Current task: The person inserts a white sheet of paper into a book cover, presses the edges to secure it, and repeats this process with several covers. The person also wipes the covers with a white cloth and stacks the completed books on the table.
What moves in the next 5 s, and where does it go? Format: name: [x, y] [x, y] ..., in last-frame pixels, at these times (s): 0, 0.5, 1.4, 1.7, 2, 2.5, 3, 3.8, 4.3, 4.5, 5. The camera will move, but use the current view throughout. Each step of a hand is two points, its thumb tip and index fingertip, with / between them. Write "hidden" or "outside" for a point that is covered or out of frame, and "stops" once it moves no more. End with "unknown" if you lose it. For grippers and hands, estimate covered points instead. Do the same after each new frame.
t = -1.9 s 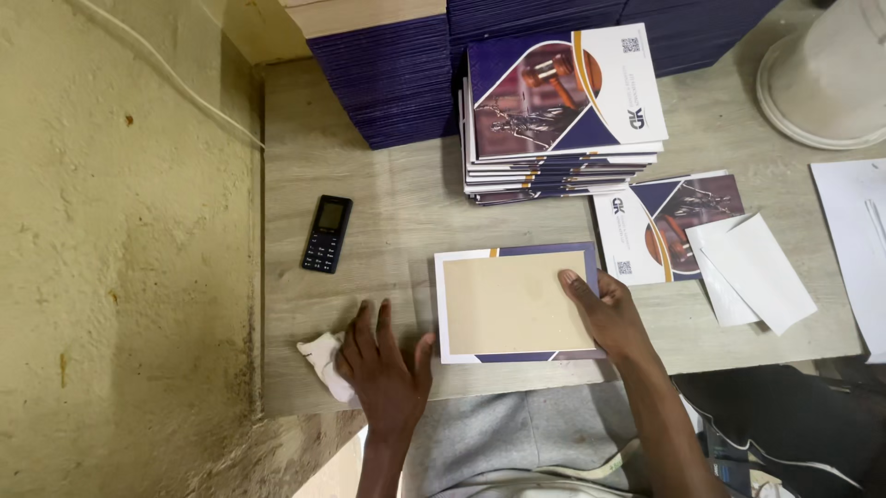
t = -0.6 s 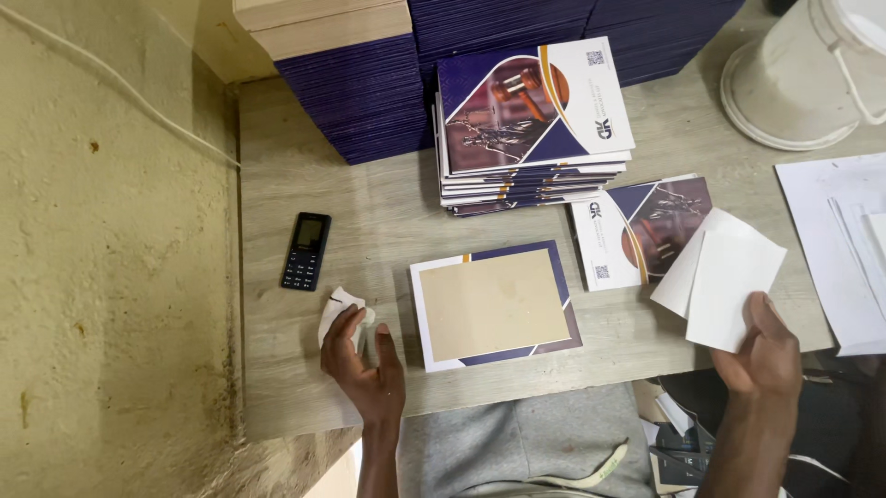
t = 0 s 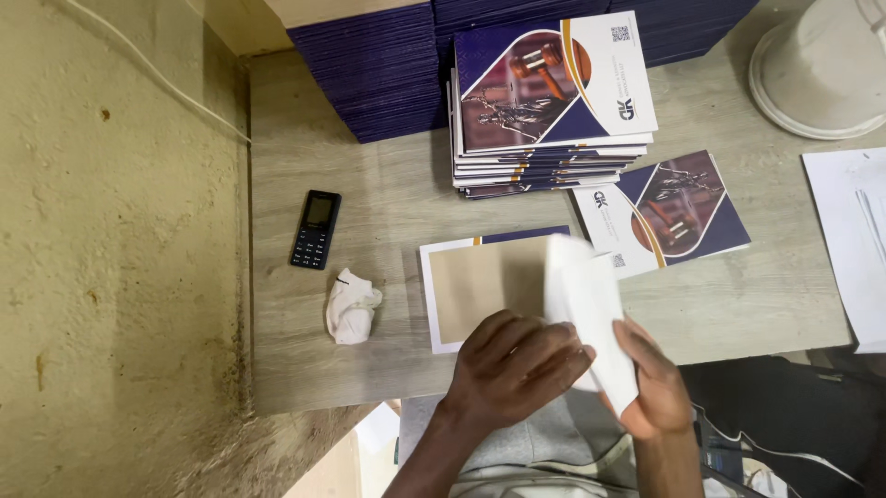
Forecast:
crumpled white cloth: [352, 307] [352, 307] [352, 307] [352, 307] [352, 307] [352, 307] [352, 307] [352, 307] [366, 308] [501, 270] [572, 300]
white paper sheet: [588, 311] [534, 338] [494, 303] [488, 267] [485, 256] [477, 259] [472, 259] [471, 252] [434, 241] stops
left hand: [586, 350]/[581, 363] [531, 341]/[539, 351] [424, 321]/[430, 319] [433, 288]/[438, 271] [435, 283]/[440, 266] [437, 283]/[438, 266] [435, 282]/[436, 266] [439, 283]/[437, 269] [366, 320]/[357, 310] [410, 312]/[425, 262] [532, 265]/[479, 233]
right hand: [619, 332]/[576, 320] [548, 377]/[610, 293] [587, 301]/[579, 292] [584, 281]/[571, 253] [581, 277]/[571, 250] [583, 275]/[570, 249] [581, 274]/[568, 249] [576, 275]/[568, 248] [519, 339]/[512, 304] [502, 288]/[498, 267] [582, 317]/[573, 303]

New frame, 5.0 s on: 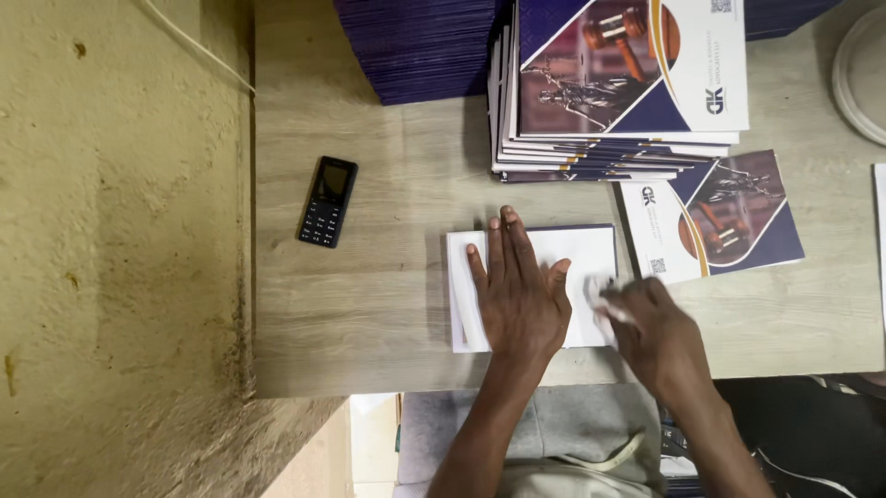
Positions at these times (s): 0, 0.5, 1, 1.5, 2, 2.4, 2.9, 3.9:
crumpled white cloth: [602, 300] [547, 256] [437, 336] [552, 233] [605, 310] [535, 457] [391, 318] [371, 310]
white paper sheet: [554, 277] [554, 277] [554, 277] [554, 277] [554, 277] [554, 277] [566, 338] [730, 227]
navy and white book cover: [554, 277] [554, 277] [554, 277] [554, 277] [554, 277] [554, 277] [548, 303] [716, 220]
left hand: [574, 266]/[516, 222] [573, 261]/[601, 220] [670, 291]/[624, 225] [522, 290]/[535, 258] [495, 256]/[465, 214] [486, 259]/[448, 221] [387, 329]/[389, 304] [373, 311]/[367, 294]
right hand: [611, 320]/[603, 303] [549, 275]/[539, 251] [433, 323]/[449, 327] [549, 243]/[550, 221] [620, 324]/[629, 323] [536, 448]/[522, 422] [516, 394]/[528, 328] [718, 284]/[729, 241]

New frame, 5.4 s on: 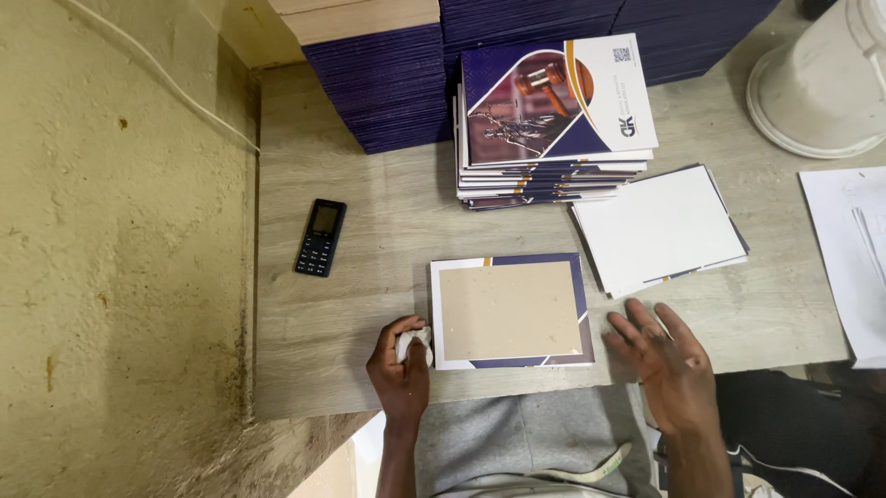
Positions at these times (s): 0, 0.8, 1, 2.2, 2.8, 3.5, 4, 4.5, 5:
crumpled white cloth: [414, 344] [416, 346] [414, 347] [417, 344] [414, 345] [399, 252] stops
white paper sheet: [658, 228] [667, 225] [676, 219] [687, 118] stops
navy and white book cover: [658, 228] [667, 225] [676, 219] [687, 118] stops
book cover with gavel print: [685, 271] [753, 231] [759, 206] hidden hidden hidden hidden hidden hidden
navy and white book cover: [509, 311] [509, 311] [509, 311] [509, 311] [509, 311] [509, 314] [527, 316] stops
left hand: [414, 352]/[419, 328] [415, 353]/[423, 331] [415, 354]/[423, 331] [418, 350]/[426, 330] [412, 346]/[425, 332] [428, 323]/[425, 311] [459, 334]/[461, 324] [461, 331]/[456, 320] [459, 326]/[449, 312]
right hand: [656, 337]/[660, 313] [671, 270]/[652, 287] [690, 275]/[697, 285] [671, 165]/[647, 191] [649, 192]/[640, 236] [610, 310]/[595, 305] [601, 327]/[589, 320] [601, 328]/[593, 317] [597, 328]/[596, 317]

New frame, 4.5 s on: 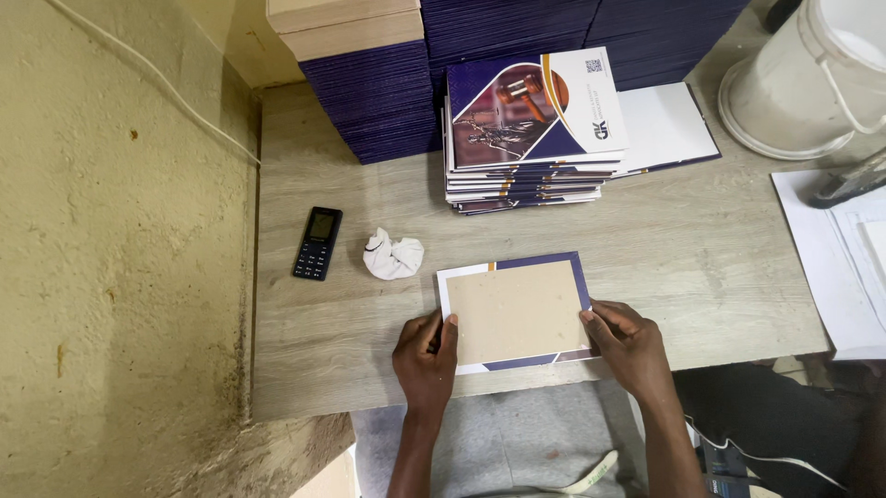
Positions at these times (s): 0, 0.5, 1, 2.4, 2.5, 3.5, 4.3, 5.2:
white paper sheet: hidden hidden hidden [539, 343] [544, 350] [508, 298] stops
left hand: [452, 329]/[448, 320] [451, 325]/[441, 312] [450, 324]/[442, 312] [543, 344]/[546, 346] [542, 345]/[543, 348] [447, 314]/[453, 295] stops
right hand: [587, 324]/[580, 314] [582, 323]/[582, 313] [582, 325]/[581, 313] [583, 355]/[624, 287] [581, 359]/[604, 309] [580, 298]/[577, 280] stops

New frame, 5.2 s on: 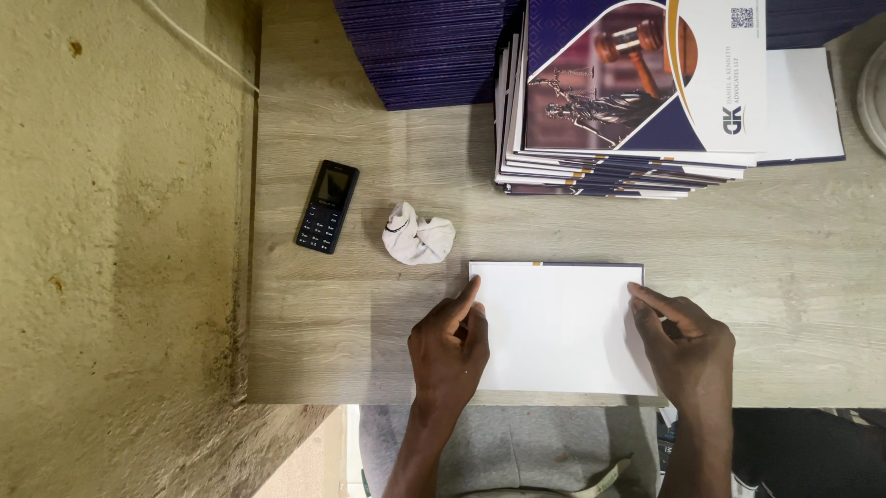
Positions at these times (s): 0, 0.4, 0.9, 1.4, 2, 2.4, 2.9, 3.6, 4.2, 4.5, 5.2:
crumpled white cloth: [418, 235] [418, 235] [418, 235] [418, 235] [418, 235] [501, 271] [496, 298] [563, 284] [616, 272] [636, 381] [716, 387]
white paper sheet: [559, 328] [560, 328] [561, 329] [547, 334] [577, 380] stops
left hand: [475, 318]/[480, 288] [474, 316]/[479, 286] [475, 317]/[480, 287] [481, 314]/[478, 290] [489, 319]/[457, 272] [493, 311]/[471, 260] [649, 375]/[644, 319] [649, 344]/[656, 333] [540, 327]/[511, 263] [541, 320]/[516, 265] [586, 375]/[536, 286]
right hand: [641, 314]/[637, 294] [640, 315]/[636, 296] [641, 314]/[636, 294] [622, 304]/[635, 269] [536, 453]/[524, 376] [572, 386]/[571, 313] [484, 327]/[486, 310] [472, 263]/[476, 254] [618, 271]/[637, 270] [634, 383]/[650, 388] [724, 403]/[739, 388]

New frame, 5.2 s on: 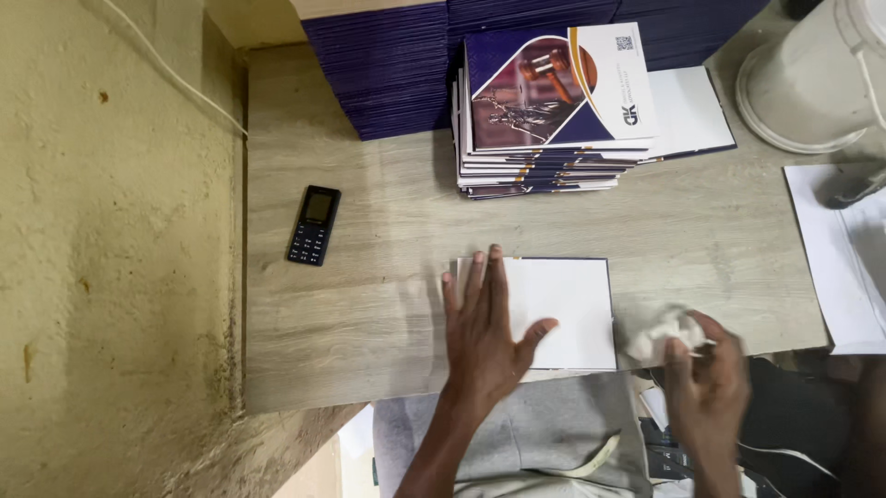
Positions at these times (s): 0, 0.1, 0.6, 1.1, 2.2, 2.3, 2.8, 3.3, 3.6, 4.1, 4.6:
crumpled white cloth: [664, 336] [570, 336] [376, 329] [386, 323] [387, 323] [383, 319] [343, 309] stops
white paper sheet: [540, 311] [540, 311] [540, 311] [553, 323] [635, 316] [641, 316] [529, 341] [526, 406] [531, 403] [552, 346] [545, 326]
navy and white book cover: [540, 311] [540, 311] [540, 311] [553, 323] [721, 315] [641, 316] [529, 341] [526, 406] [531, 403] [552, 345] [545, 326]
small stack of book covers: hidden hidden hidden [537, 324] [537, 324] [537, 324] [537, 324] [565, 357] [564, 343] [564, 304] [541, 263]
left hand: [550, 330]/[500, 266] [564, 349]/[536, 289] [372, 324]/[379, 313] [380, 321]/[386, 310] [382, 320]/[386, 309] [379, 320]/[380, 306] [428, 326]/[422, 302] [475, 354]/[440, 308] [483, 367]/[449, 314] [494, 352]/[465, 291] [494, 316]/[440, 274]
right hand: [672, 347]/[686, 338] [621, 373]/[610, 326] [578, 410]/[583, 357] [557, 382]/[537, 350] [744, 396]/[722, 392] [669, 415]/[652, 379] [599, 343]/[633, 303] [591, 406]/[564, 398] [605, 405]/[598, 383] [599, 348]/[640, 271] [605, 298]/[631, 256]

